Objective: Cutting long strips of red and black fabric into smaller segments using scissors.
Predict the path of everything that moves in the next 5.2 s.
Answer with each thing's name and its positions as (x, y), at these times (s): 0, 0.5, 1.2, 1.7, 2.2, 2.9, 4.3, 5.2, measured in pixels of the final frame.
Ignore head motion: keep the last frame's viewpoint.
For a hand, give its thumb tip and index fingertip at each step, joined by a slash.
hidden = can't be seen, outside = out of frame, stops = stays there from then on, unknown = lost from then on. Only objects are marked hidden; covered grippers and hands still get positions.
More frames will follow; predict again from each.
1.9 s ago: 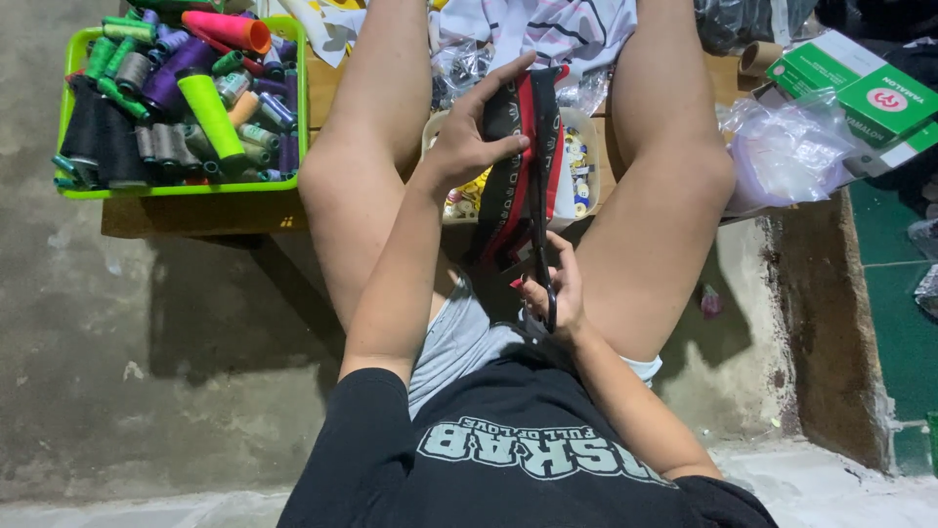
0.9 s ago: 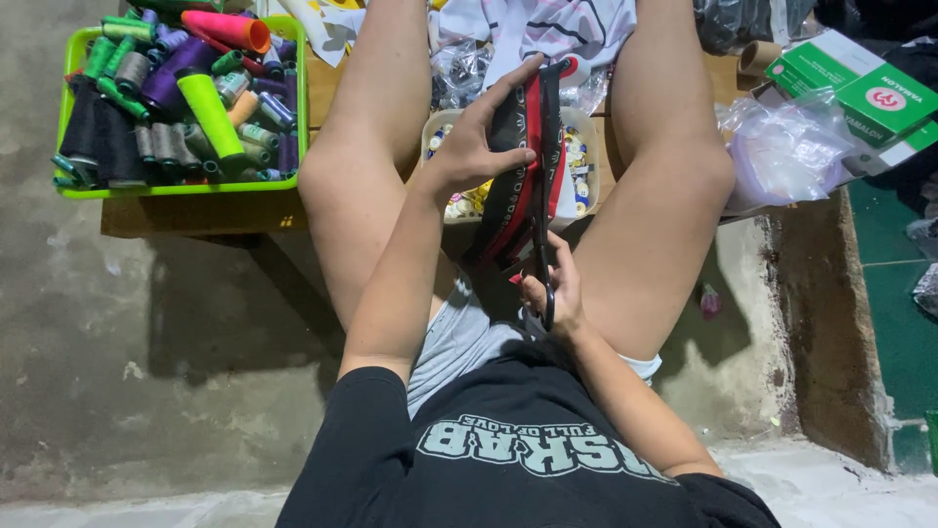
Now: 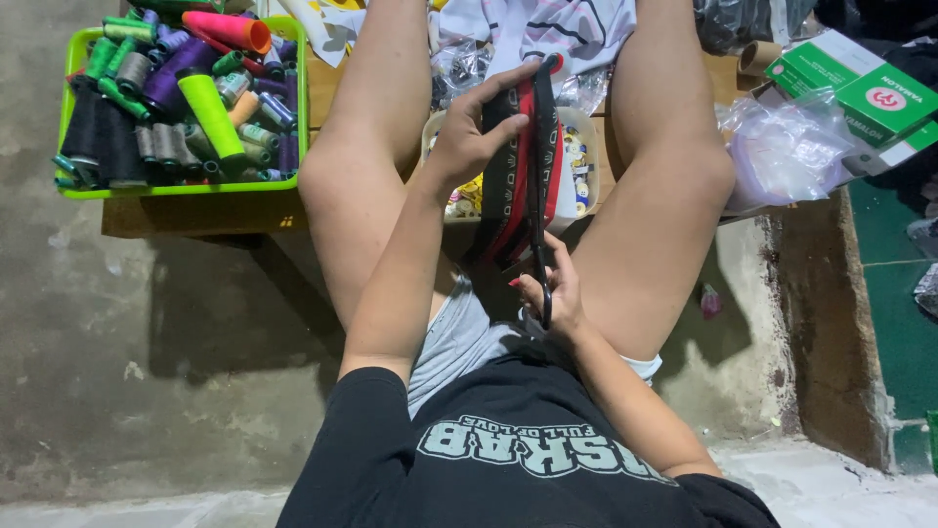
large black-handled tailor's scissors: (536, 213) (540, 213) (541, 213) (541, 213) (543, 209) (546, 199) (546, 195) (546, 190)
left hand: (525, 119)/(534, 69) (537, 147)/(538, 69) (539, 150)/(539, 67) (533, 128)/(538, 70) (540, 149)/(541, 68) (541, 157)/(544, 68) (542, 138)/(533, 56) (533, 104)/(536, 97)

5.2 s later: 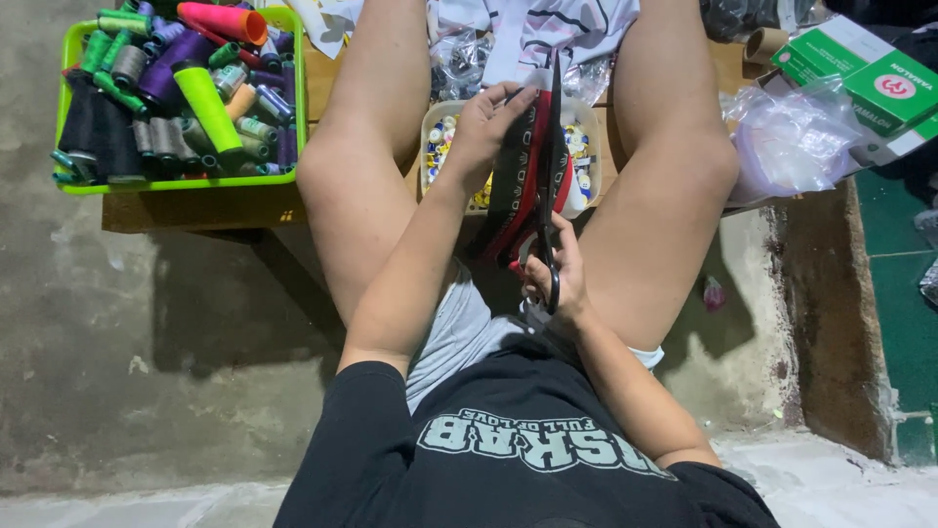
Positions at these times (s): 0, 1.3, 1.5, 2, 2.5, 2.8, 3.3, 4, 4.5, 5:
large black-handled tailor's scissors: (548, 182) (549, 159) (548, 156) (527, 154) (532, 148) (528, 149) (563, 143) (567, 130) (576, 164) (576, 164)
red, black and white fabric strip: (529, 169) (535, 165) (534, 165) (530, 159) (533, 155) (532, 155) (522, 176) (553, 197) (584, 245) (503, 147)
left hand: (534, 94)/(538, 87) (523, 86)/(520, 81) (521, 85)/(535, 76) (503, 78)/(517, 83) (508, 81)/(524, 85) (504, 85)/(520, 84) (500, 80)/(502, 78) (555, 167)/(553, 142) (589, 232)/(595, 200) unknown
right hand: (528, 261)/(540, 214) (528, 236)/(540, 198) (525, 232)/(540, 198) (511, 203)/(519, 188) (517, 200)/(524, 183) (516, 204)/(523, 181) (561, 224)/(571, 172) (567, 220)/(574, 204) (539, 263)/(564, 221) (508, 315)/(513, 315)

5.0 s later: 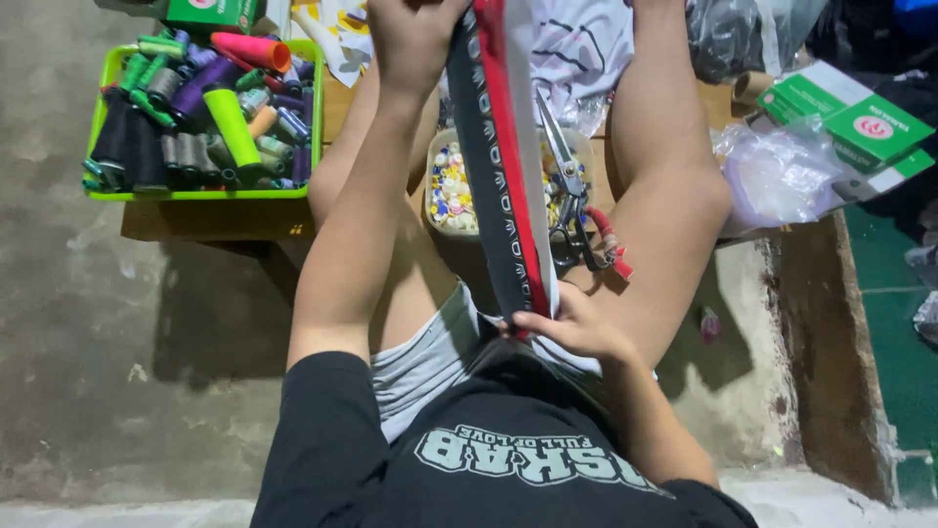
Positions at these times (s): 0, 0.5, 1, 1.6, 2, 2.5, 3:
red, black and white fabric strip: (504, 164) (511, 259) (495, 255) (482, 285) (544, 303) (524, 305) (550, 301)
right hand: (504, 322)/(509, 322) (537, 339)/(531, 317) (506, 322)/(514, 283) (508, 354)/(509, 337) (552, 309)/(550, 279) (536, 321)/(526, 273) (570, 324)/(557, 296)

